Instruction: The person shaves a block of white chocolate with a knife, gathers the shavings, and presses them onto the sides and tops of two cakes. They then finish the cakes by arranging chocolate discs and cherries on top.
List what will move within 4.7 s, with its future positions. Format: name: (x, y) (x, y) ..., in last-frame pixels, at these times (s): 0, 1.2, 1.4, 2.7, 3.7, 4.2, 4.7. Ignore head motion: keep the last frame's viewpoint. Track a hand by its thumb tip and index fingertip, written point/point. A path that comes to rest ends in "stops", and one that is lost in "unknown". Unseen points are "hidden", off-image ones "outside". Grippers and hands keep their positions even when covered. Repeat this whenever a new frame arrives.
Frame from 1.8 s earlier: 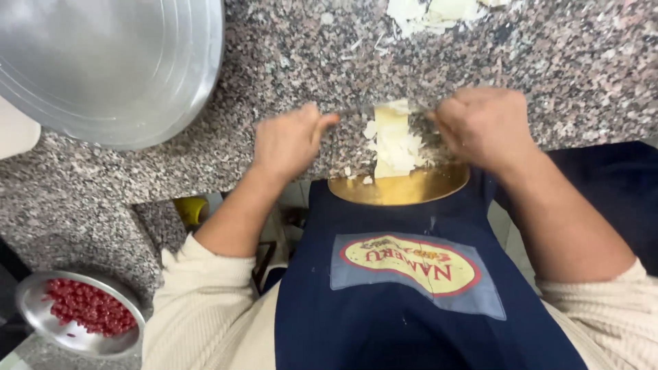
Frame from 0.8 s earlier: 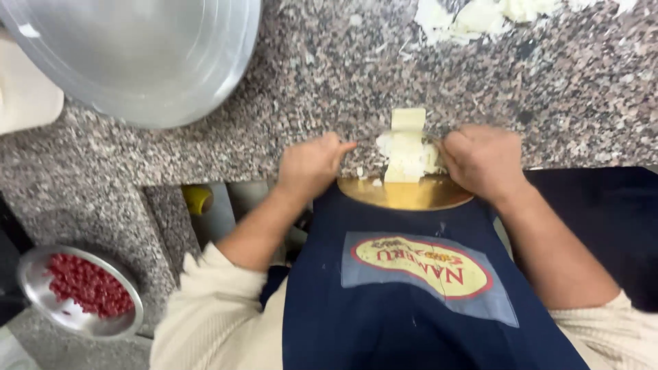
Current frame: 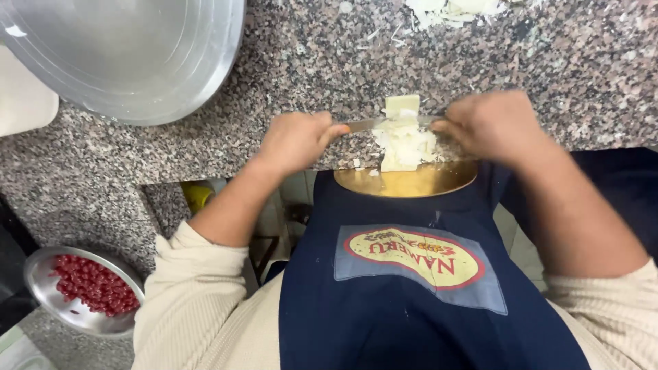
long steel palette knife: (386, 123) outside outside (336, 31) hidden hidden hidden
rectangular white chocolate piece: (402, 114) (402, 114) (402, 114) (402, 114) outside outside outside
scraped white chocolate piece: (401, 154) (401, 154) (401, 154) (401, 154) (401, 154) (415, 137) (417, 140)
pile of white chocolate shavings: (454, 10) outside outside outside stops
left hand: (346, 130)/(320, 135) outside (454, 8)/outside (339, 44)/(340, 32) (351, 21)/(355, 16) (342, 34)/(341, 50) (338, 36)/(337, 51)
right hand: (435, 129)/(459, 128) outside outside (460, 66)/(452, 58) outside (446, 119)/(438, 114) (446, 125)/(439, 123)

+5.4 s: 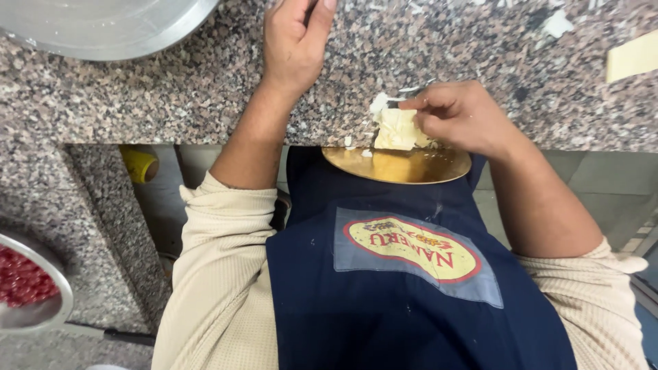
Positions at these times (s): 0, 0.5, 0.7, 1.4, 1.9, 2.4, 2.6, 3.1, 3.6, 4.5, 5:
long steel palette knife: hidden outside (354, 81) (313, 133) (553, 60) (470, 59) outside (274, 148) (482, 62) outside outside
round gold cake board: (396, 164) (396, 164) (396, 164) (396, 164) (405, 165) (431, 178) (478, 194) outside stops
scraped white chocolate piece: (400, 129) outside outside hidden hidden hidden outside stops
left hand: outside/(326, 9) (329, 58)/(316, 51) (291, 105)/(289, 94) (234, 129)/(259, 118) (419, 50)/(453, 34) (391, 82)/(401, 67) (313, 96)/(304, 78) (302, 222)/(295, 206) (444, 127)/(444, 106) outside outside
right hand: (422, 118)/(407, 109) outside outside unknown

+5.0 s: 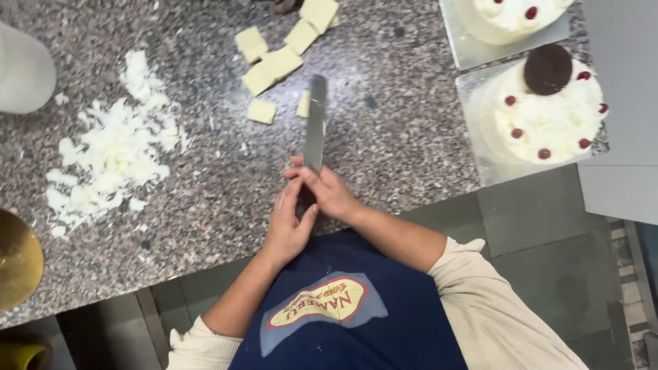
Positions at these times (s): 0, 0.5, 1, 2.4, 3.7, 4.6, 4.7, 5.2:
long steel palette knife: (316, 125) (347, 122) (354, 140) outside outside outside outside (490, 50)
white chocolate square: (304, 105) (304, 105) (304, 105) (304, 105) (304, 105) (328, 128) (331, 119) (42, 110)
white cherry-topped cake on silver board: (514, 10) (514, 10) hidden outside (418, 38) (414, 59) (414, 64) (407, 102)
left hand: (312, 207)/(300, 178) (307, 205)/(307, 189) (319, 369)/outside (413, 173)/(408, 154) (413, 191)/(406, 172) (360, 129)/(357, 123) (356, 132)/(354, 125) (333, 153)/(332, 146)
right hand: (307, 172)/(296, 159) (355, 165)/(343, 159) (360, 191)/(347, 180) outside outside outside outside (470, 42)/(461, 57)

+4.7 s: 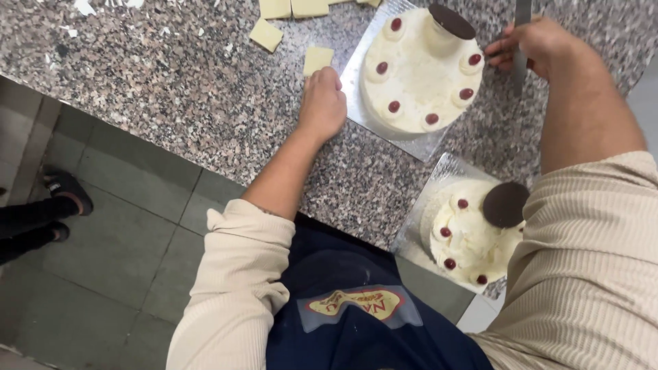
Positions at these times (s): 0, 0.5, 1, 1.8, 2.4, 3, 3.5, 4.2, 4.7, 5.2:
long steel palette knife: (521, 36) (488, 113) (394, 87) (272, 71) outside outside (114, 3) outside outside (187, 20)
white chocolate square: (318, 61) outside stops
white cherry-topped cake on silver board: (422, 72) (392, 100) (289, 69) (230, 26) stops
left hand: (333, 92)/(336, 85) (297, 90)/(301, 84) (196, 78)/(194, 54) (63, 38)/(64, 15) outside outside outside outside outside outside
right hand: (512, 33)/(508, 32) (478, 93)/(462, 102) (384, 88)/(375, 97) (237, 119)/(246, 108) outside outside (87, 47)/(123, 32) outside outside (169, 92)/(167, 57)

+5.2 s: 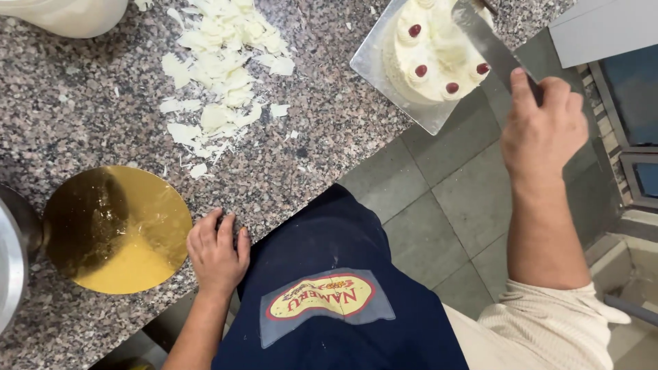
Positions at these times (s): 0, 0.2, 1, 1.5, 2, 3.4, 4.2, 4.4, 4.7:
long steel palette knife: (491, 49) (511, 35) (258, 92) (274, 87) (491, 59) (298, 46) (454, 43) (350, 105) (271, 47)
left hand: (243, 229)/(230, 215) (240, 232)/(228, 218) (245, 232)/(234, 220) (236, 236)/(226, 223) (236, 231)/(225, 220) (232, 237)/(221, 226) (232, 235)/(220, 224) (238, 236)/(225, 226) (237, 241)/(225, 229)
right hand: (528, 104)/(521, 81) (539, 97)/(535, 70) (293, 122)/(283, 101) (313, 126)/(306, 99) (509, 128)/(512, 102) (329, 88)/(324, 58) (476, 117)/(482, 94) (381, 145)/(382, 125) (304, 85)/(302, 62)

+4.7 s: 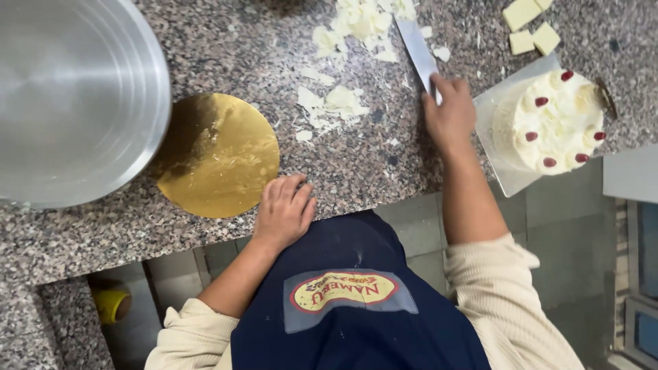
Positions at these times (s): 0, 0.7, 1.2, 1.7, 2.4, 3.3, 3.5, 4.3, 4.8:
long steel palette knife: (417, 53) (493, 48) (611, 153) (445, 120) (403, 46) (603, 159) (599, 148) (630, 174) (399, 164)
right hand: (427, 96)/(436, 77) (486, 106)/(506, 81) (596, 223)/(616, 201) (457, 166)/(466, 149) (415, 89)/(422, 65) (606, 197)/(617, 183) (616, 189)/(623, 177) (655, 228)/outside (425, 204)/(429, 185)

